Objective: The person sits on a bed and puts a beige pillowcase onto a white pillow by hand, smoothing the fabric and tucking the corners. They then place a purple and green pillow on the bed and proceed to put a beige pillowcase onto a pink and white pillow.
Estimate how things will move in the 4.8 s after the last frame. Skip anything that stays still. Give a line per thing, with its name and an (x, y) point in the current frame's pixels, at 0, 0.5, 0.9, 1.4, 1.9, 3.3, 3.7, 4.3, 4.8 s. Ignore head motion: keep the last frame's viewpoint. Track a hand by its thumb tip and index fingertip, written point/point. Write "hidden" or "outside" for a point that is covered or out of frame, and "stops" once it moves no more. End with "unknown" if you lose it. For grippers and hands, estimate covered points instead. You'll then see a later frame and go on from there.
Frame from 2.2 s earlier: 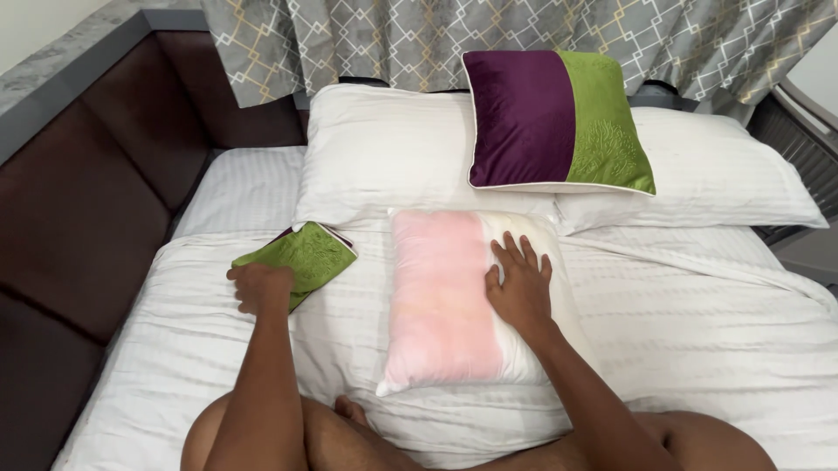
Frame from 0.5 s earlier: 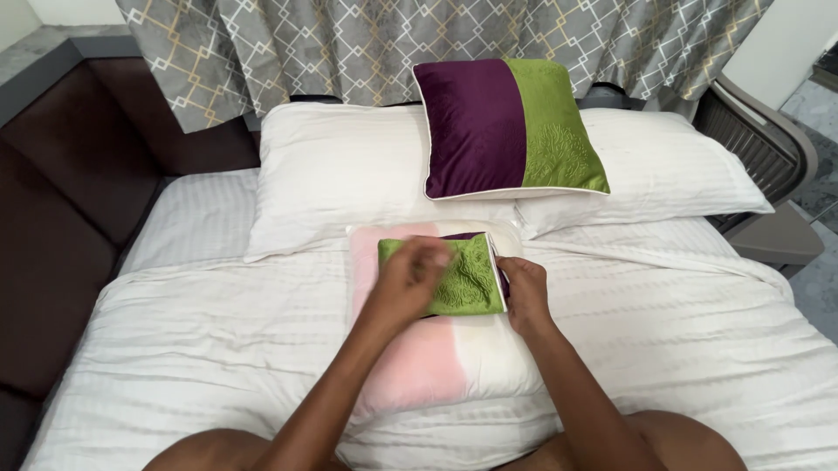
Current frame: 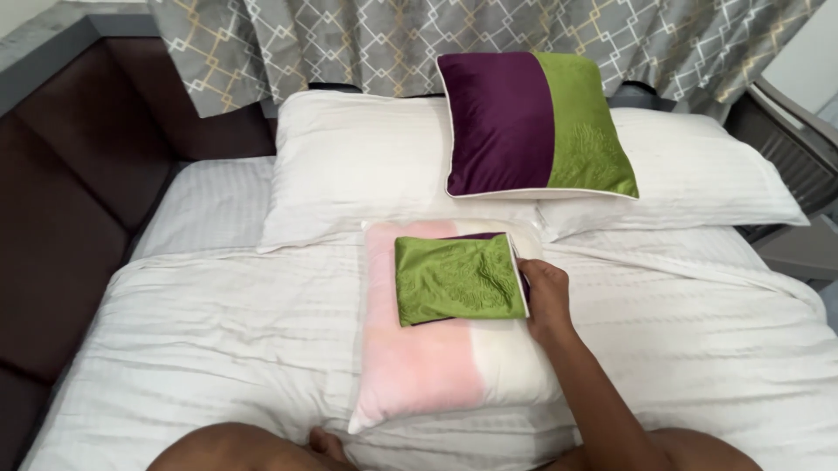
green and purple pillowcase with beige satin back: (458, 279) (451, 278) (456, 275) (461, 276) (450, 270) (459, 261) (459, 273) (461, 290) (463, 282)
right hand: (520, 262)/(512, 272) (518, 263)/(507, 269) (503, 264)/(500, 266) (501, 267)/(496, 269) (566, 258)/(558, 263) (540, 265)/(549, 261) (553, 324)/(571, 313) (532, 288)/(538, 271) (549, 228)/(550, 218)

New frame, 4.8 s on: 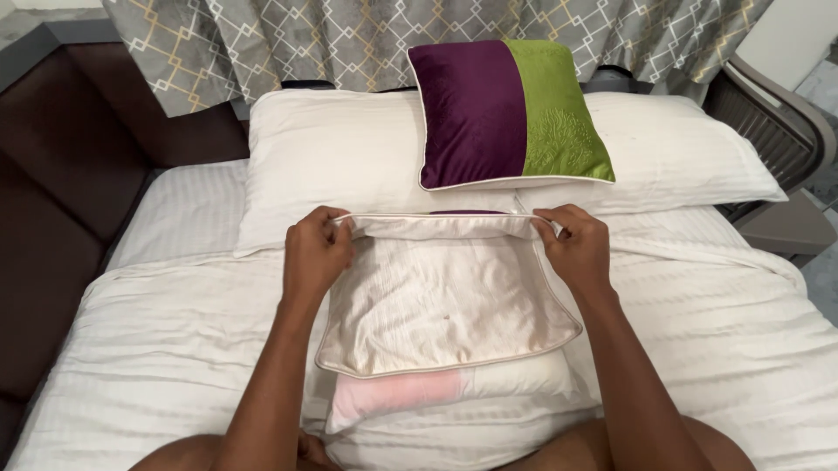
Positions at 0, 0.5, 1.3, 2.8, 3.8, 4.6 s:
green and purple pillowcase with beige satin back: (443, 288) (438, 271) (438, 273) (436, 312) (436, 303) (435, 302)
left hand: (349, 229)/(348, 226) (358, 231)/(348, 203) (355, 301)/(333, 321) (415, 253)/(408, 224) (401, 239)/(402, 239) (407, 244)/(406, 231)
right hand: (530, 227)/(531, 216) (509, 227)/(511, 212) (524, 286)/(537, 298) (448, 244)/(455, 214) (464, 247)/(462, 235) (460, 236)/(463, 231)

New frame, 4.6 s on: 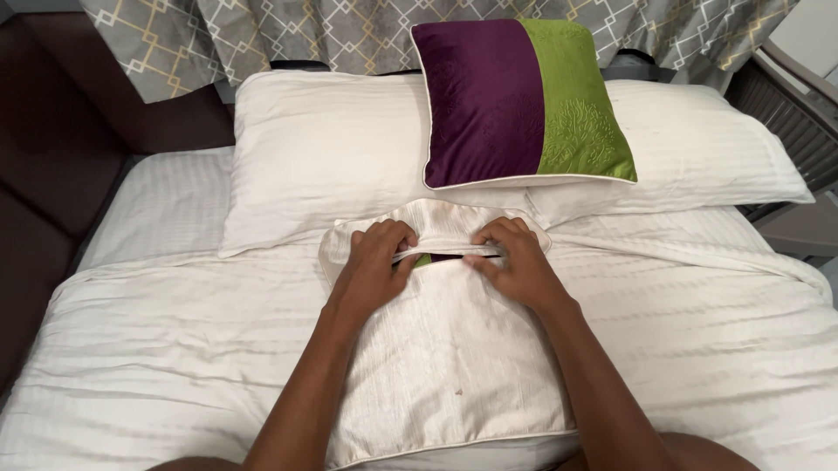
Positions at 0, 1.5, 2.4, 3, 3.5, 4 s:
green and purple pillowcase with beige satin back: (446, 327) (446, 338) (444, 335) (440, 334) (426, 350) (442, 349)
pink and white pillow: hidden hidden hidden hidden (426, 347) (441, 339)
left hand: (414, 259)/(413, 245) (338, 288)/(366, 270) (337, 295)/(331, 325) (340, 291)/(332, 300) (330, 325)/(297, 337) (299, 301)/(294, 276)
right hand: (474, 250)/(478, 244) (525, 264)/(513, 253) (543, 269)/(540, 278) (540, 274)/(533, 282) (563, 275)/(551, 274) (584, 258)/(555, 273)

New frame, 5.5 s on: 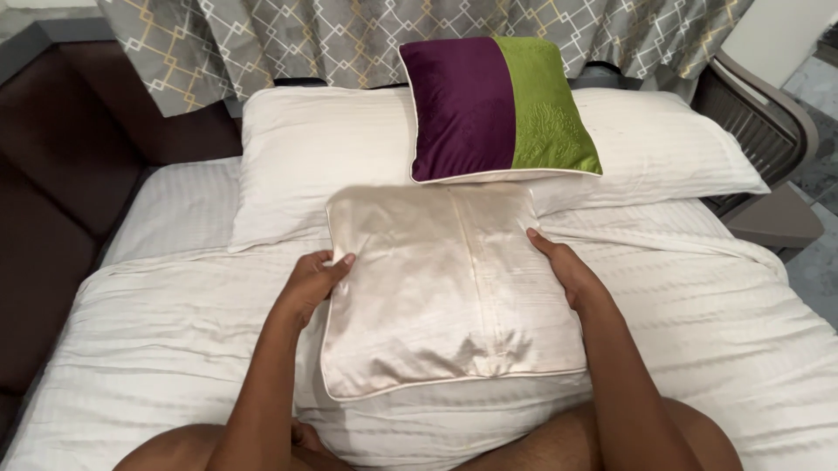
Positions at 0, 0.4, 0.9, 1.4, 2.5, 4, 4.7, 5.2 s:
green and purple pillowcase with beige satin back: (448, 288) (441, 292) (433, 275) (425, 280) (414, 289) (420, 286) (424, 304) (407, 308)
pink and white pillow: (448, 288) (441, 293) (435, 279) (560, 280) (574, 280) (564, 278) (630, 276) (659, 257)
left hand: (354, 259)/(346, 264) (351, 269)/(337, 298) (337, 252)/(336, 251) (317, 252)/(316, 249) (319, 274)/(318, 275) (327, 341)/(318, 345) (350, 280)/(347, 274) (420, 315)/(418, 303)
right hand: (527, 233)/(519, 252) (533, 239)/(521, 258) (510, 251)/(503, 259) (553, 252)/(549, 247) (451, 277)/(475, 236) (597, 250)/(614, 273) (694, 254)/(716, 254) (746, 247)/(766, 243)

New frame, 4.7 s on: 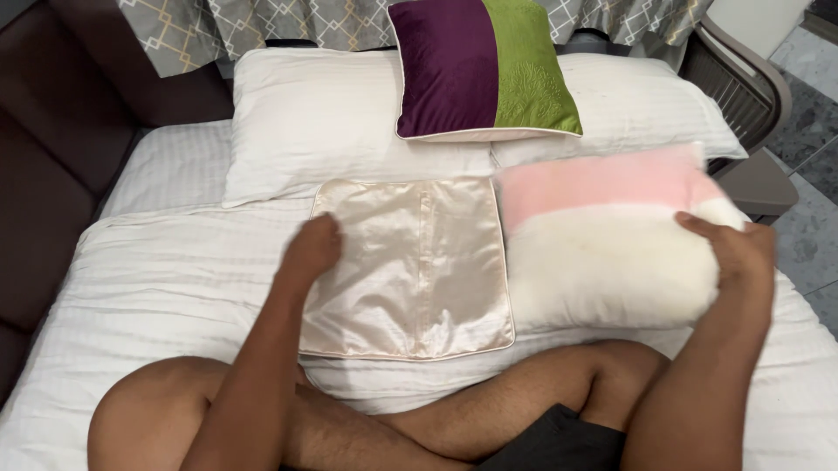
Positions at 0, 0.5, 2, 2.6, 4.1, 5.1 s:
green and purple pillowcase with beige satin back: (410, 268) (393, 271) (390, 277) (385, 283) (362, 276) (348, 271)
pink and white pillow: (613, 241) (642, 221) (521, 224) (515, 239) (499, 277) (476, 287)
left hand: (337, 243)/(334, 236) (406, 277)/(404, 266) (405, 262)/(400, 279) (397, 253)/(391, 269) (400, 242)/(390, 249) (400, 251)/(386, 257)
right hand: (677, 220)/(698, 221) (727, 212)/(747, 210) (580, 201)/(587, 212) (572, 219)/(578, 229) (573, 234)/(569, 236) (421, 194)/(459, 185)

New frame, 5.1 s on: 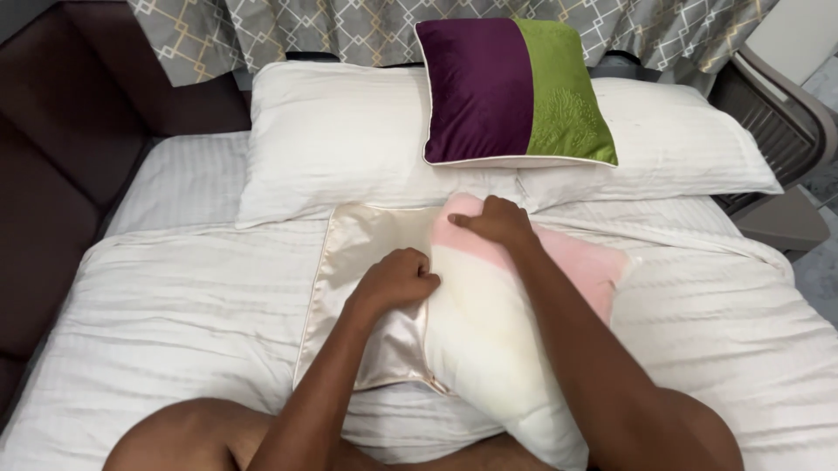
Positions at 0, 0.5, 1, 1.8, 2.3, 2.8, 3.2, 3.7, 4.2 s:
green and purple pillowcase with beige satin back: (380, 301) (376, 299) (382, 300) (380, 299) (370, 287) (368, 295) (368, 299) (364, 301) (355, 294)
pink and white pillow: (511, 321) (511, 318) (514, 316) (507, 315) (491, 312) (485, 307) (479, 319) (475, 327) (465, 327)
left hand: (435, 282)/(419, 287) (417, 244)/(409, 242) (427, 227)/(419, 228) (429, 221)/(424, 225) (428, 213)/(423, 214) (419, 215)/(410, 220) (409, 227)/(404, 233) (418, 229)/(404, 239) (429, 229)/(427, 226)
right hand: (452, 221)/(489, 212) (458, 225)/(496, 209) (474, 228)/(477, 213) (454, 223)/(480, 205) (463, 203)/(483, 200) (458, 209)/(469, 190) (453, 232)/(450, 225) (437, 259)/(427, 248) (429, 247)/(428, 241)

